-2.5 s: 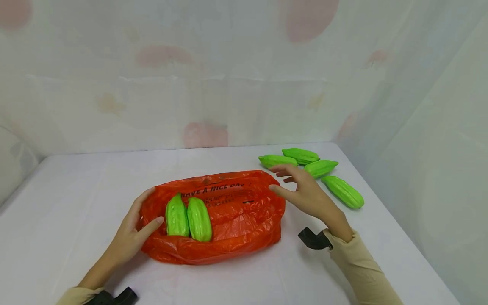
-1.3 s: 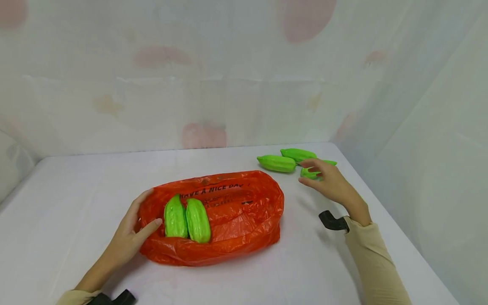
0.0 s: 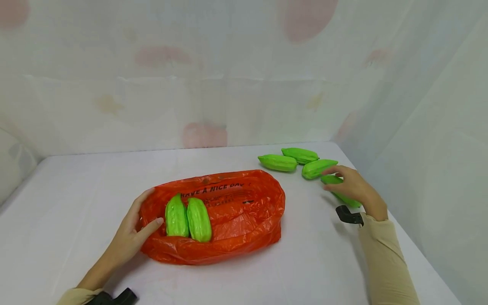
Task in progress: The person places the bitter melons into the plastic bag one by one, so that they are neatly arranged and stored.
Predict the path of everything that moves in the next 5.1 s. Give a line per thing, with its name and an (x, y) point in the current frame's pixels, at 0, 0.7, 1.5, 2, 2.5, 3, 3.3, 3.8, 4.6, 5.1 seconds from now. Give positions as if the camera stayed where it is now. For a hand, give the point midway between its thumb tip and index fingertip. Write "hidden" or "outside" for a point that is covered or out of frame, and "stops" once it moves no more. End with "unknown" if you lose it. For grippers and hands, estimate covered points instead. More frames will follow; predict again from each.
green bitter melon: (342, 191) (341, 191) (338, 191) (334, 188) (325, 186) (319, 184) (316, 182) (311, 183) (304, 184) (298, 184)
right hand: (319, 182) (326, 185) (325, 187) (319, 184) (311, 182) (307, 179) (305, 177) (298, 176) (290, 176) (284, 175)

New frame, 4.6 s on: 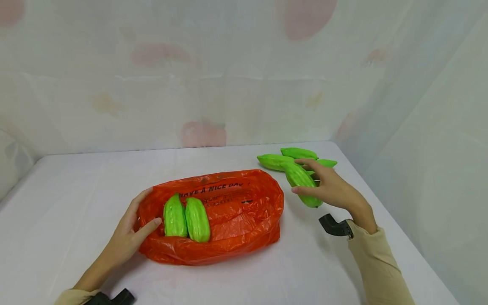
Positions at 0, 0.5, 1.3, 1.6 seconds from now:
green bitter melon: (303, 185) (297, 184) (270, 180) (258, 183)
right hand: (289, 176) (283, 175) (256, 173) (243, 176)

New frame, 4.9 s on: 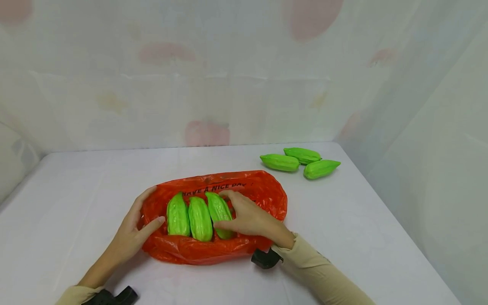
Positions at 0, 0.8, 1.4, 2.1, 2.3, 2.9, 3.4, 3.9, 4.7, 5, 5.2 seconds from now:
right hand: (210, 209) (209, 212) (211, 211) (219, 206) (222, 203) (237, 191) (262, 171) (279, 164) (293, 164) (298, 165) (302, 167)

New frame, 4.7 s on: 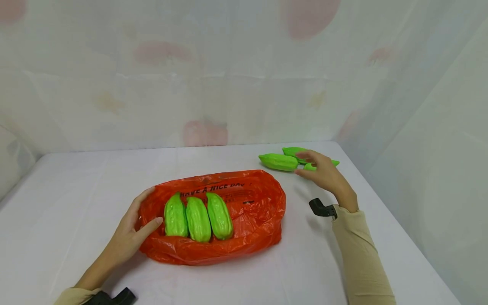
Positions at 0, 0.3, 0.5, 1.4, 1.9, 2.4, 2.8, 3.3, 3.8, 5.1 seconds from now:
right hand: (291, 164) (297, 165) (300, 166) (310, 171) (309, 172) (307, 172) (309, 173) (311, 172) (310, 173) (303, 167)

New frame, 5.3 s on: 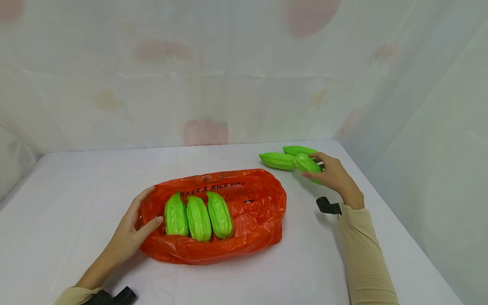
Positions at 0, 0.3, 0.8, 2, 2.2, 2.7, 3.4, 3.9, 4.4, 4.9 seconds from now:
green bitter melon: (310, 168) (306, 168) (301, 167) (278, 168) (274, 169) (259, 175) (246, 190) (240, 200) (239, 204) (237, 208)
right hand: (301, 165) (297, 164) (291, 162) (268, 163) (263, 163) (248, 170) (234, 185) (229, 195) stops

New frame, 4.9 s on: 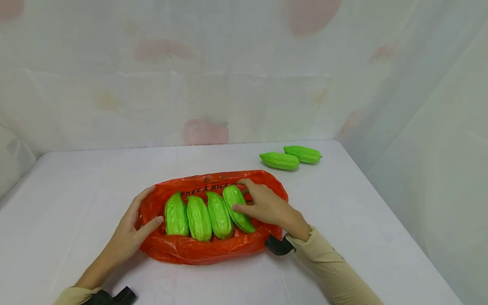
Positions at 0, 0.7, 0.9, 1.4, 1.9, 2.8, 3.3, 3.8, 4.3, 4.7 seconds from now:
right hand: (229, 197) (230, 198) (231, 197) (232, 195) (240, 183) (261, 165) (272, 163) (272, 163) (273, 160) (273, 159)

